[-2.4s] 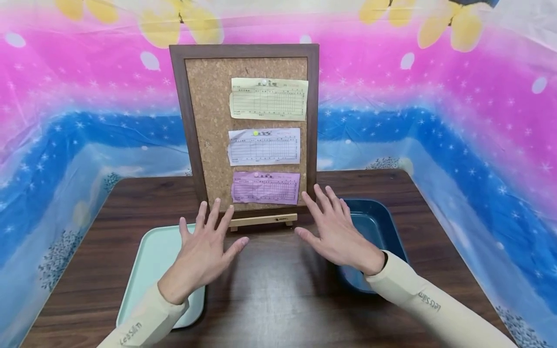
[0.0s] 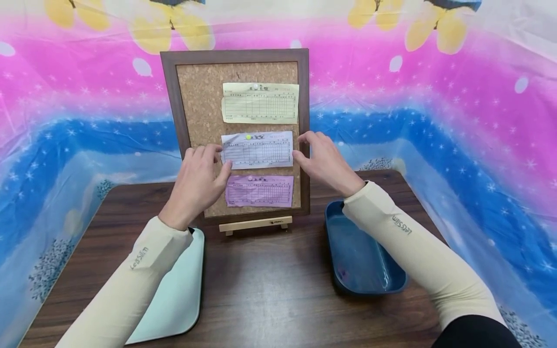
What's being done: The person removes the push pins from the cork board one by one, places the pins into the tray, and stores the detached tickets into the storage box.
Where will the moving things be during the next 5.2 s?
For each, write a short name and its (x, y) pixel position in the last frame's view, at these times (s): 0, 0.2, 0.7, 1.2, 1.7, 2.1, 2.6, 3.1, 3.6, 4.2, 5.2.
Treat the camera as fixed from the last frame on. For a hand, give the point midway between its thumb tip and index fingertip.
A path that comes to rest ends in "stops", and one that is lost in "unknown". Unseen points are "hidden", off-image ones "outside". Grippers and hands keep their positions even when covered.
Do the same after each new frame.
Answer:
left hand: (224, 157) (223, 154) (222, 146) (229, 139) (236, 130) (238, 123) (239, 115) (242, 108) (247, 104) (250, 100) (252, 91)
right hand: (290, 149) (290, 146) (289, 132) (286, 122) (288, 115) (292, 111) (293, 108) (291, 107) (293, 102) (292, 100) (292, 97)

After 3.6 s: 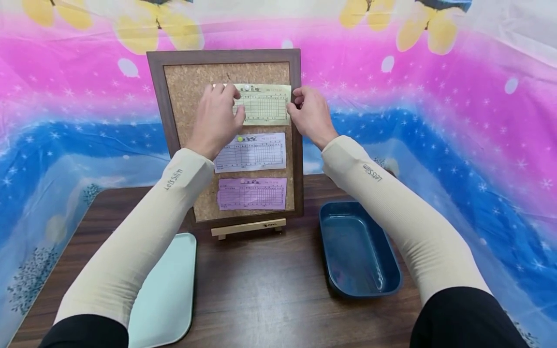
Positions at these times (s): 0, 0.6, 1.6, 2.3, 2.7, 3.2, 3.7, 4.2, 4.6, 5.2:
left hand: (238, 105) (241, 101) (243, 91) stops

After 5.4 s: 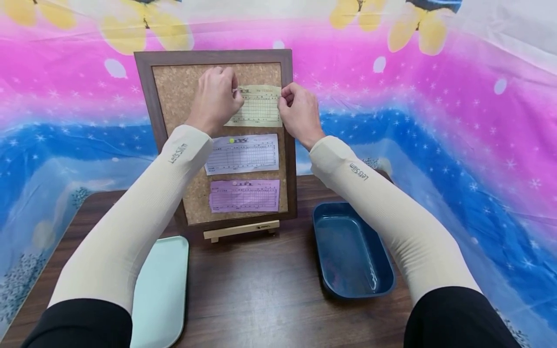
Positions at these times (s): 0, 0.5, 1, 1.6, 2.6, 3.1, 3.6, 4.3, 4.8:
pale yellow paper ticket: (245, 106) (242, 106) (248, 106) (252, 110) (273, 115) (274, 119) (284, 132) (295, 142) (304, 155)
white push pin: (236, 90) (225, 91) (214, 93) (194, 103) (169, 127) (162, 138) (150, 154) (145, 181) (145, 210)
left hand: (231, 95) (221, 96) (211, 97) (191, 108) (168, 131) (161, 142) (150, 156) (146, 184) (146, 211)
right hand: (274, 102) (274, 102) (279, 100) (284, 105) (304, 110) (307, 116) (315, 126) (325, 136) (334, 149)

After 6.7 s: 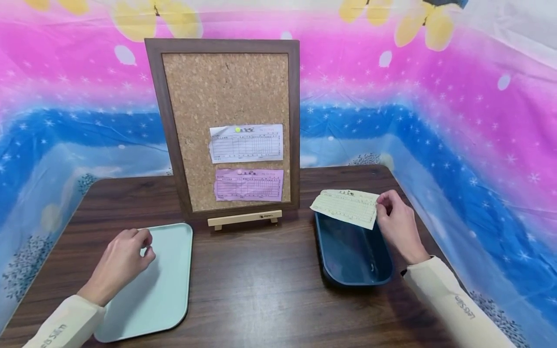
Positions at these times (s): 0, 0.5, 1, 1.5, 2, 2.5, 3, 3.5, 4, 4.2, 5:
pale yellow paper ticket: (346, 208) (350, 218) (351, 228) (344, 236) (338, 237) stops
white push pin: (150, 246) (153, 250) (157, 254) (160, 258) (163, 259) stops
left hand: (152, 244) (155, 247) (158, 251) (159, 255) (160, 258) (161, 259) (163, 261) (163, 249) (169, 238) stops
right hand: (369, 202) (372, 217) (367, 234) (352, 250) (348, 256) (348, 257) (344, 265) (342, 260) (338, 250) (337, 243) (321, 212)

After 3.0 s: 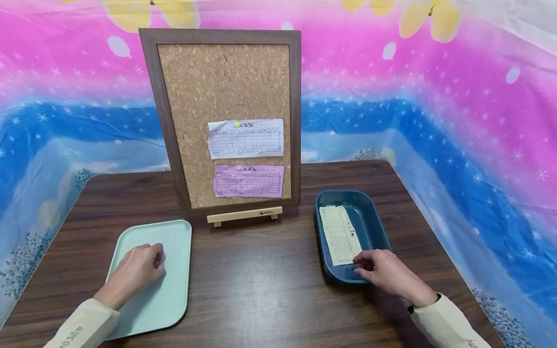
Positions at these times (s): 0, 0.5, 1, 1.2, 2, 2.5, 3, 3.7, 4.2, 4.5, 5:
left hand: (161, 258) (162, 247) (167, 236) (168, 235) (167, 232) (171, 225) (181, 228) (176, 218) (183, 209) (189, 204) (202, 194)
right hand: (345, 262) (343, 258) (339, 247) (338, 240) (322, 209) (312, 195) (308, 184) (299, 174) (289, 168) (286, 167) (283, 165)

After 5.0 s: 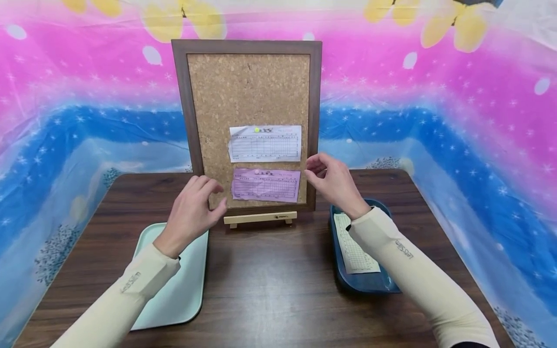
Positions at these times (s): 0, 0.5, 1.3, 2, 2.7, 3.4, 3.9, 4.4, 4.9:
left hand: (221, 195) (224, 188) (227, 182) (233, 170) (242, 152) (248, 143) (251, 137) (255, 134) (255, 132)
right hand: (300, 170) (298, 166) (296, 161) (294, 156) (292, 155) (294, 152) stops

